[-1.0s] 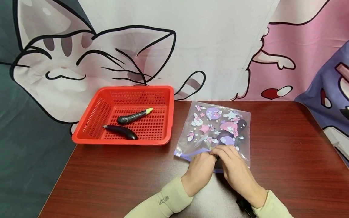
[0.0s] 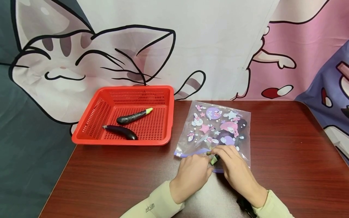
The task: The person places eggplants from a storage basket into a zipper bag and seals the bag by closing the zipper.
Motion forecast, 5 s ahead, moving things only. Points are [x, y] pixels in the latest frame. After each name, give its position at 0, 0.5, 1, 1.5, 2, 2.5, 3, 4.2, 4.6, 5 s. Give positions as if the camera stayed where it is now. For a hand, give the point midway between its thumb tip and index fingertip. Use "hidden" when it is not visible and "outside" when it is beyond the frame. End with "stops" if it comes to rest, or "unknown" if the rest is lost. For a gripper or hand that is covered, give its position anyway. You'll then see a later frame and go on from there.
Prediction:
left hand: [210, 168] [203, 169] [196, 160] [186, 147] [173, 126] [158, 109] [147, 104] [130, 110] [129, 115] [126, 119]

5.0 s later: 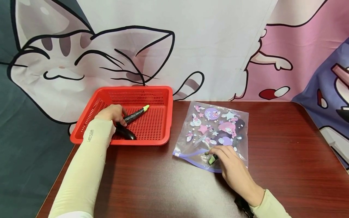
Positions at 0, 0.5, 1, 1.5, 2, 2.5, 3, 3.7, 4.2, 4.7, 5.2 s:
dark eggplant with light green stem: [133, 117] [133, 116] [134, 116] [134, 114] [135, 111] [136, 109] [137, 109] [139, 114] [140, 120] [144, 126] [149, 135]
left hand: [125, 119] [124, 121] [125, 120] [125, 118] [126, 116] [128, 115] [129, 116] [132, 122] [133, 128] [136, 133] [140, 142]

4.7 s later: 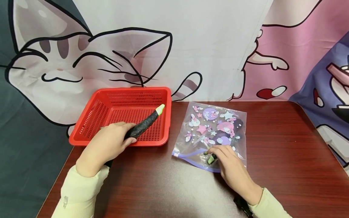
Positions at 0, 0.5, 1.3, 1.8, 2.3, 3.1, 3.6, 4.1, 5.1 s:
dark eggplant with light green stem: [143, 127] [148, 136] [161, 153] [171, 165] [180, 172] [185, 168] [189, 163] [192, 161] [197, 157]
left hand: [135, 134] [139, 143] [150, 161] [160, 173] [167, 181] [173, 181] [180, 179] [185, 173] [192, 170]

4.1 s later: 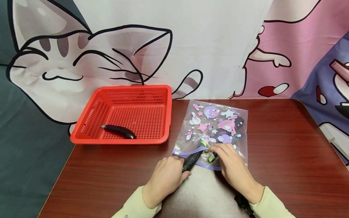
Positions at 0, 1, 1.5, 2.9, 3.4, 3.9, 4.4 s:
dark eggplant with light green stem: [193, 159] [198, 156] [202, 152] [205, 146] [205, 144] [206, 140] [206, 137]
left hand: [185, 171] [192, 168] [194, 167] [199, 155] [200, 154] [203, 154] [205, 154]

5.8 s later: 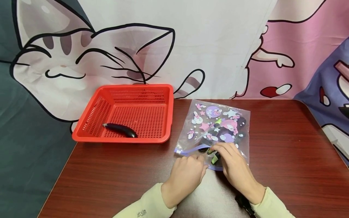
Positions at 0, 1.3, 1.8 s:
left hand: [203, 167] [156, 130] [139, 123]

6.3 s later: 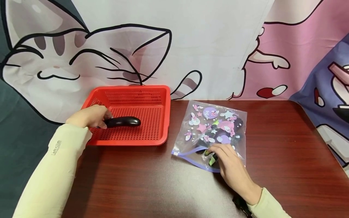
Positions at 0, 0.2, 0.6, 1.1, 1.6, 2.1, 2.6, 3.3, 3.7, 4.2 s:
glossy purple eggplant: [120, 122] [121, 121] [123, 121] [127, 119] [134, 126] [140, 134] [149, 144] [169, 160] [179, 166] [186, 166]
left hand: [107, 123] [108, 123] [109, 125] [113, 127] [120, 134] [126, 143] [135, 152] [153, 168] [162, 176] [170, 181]

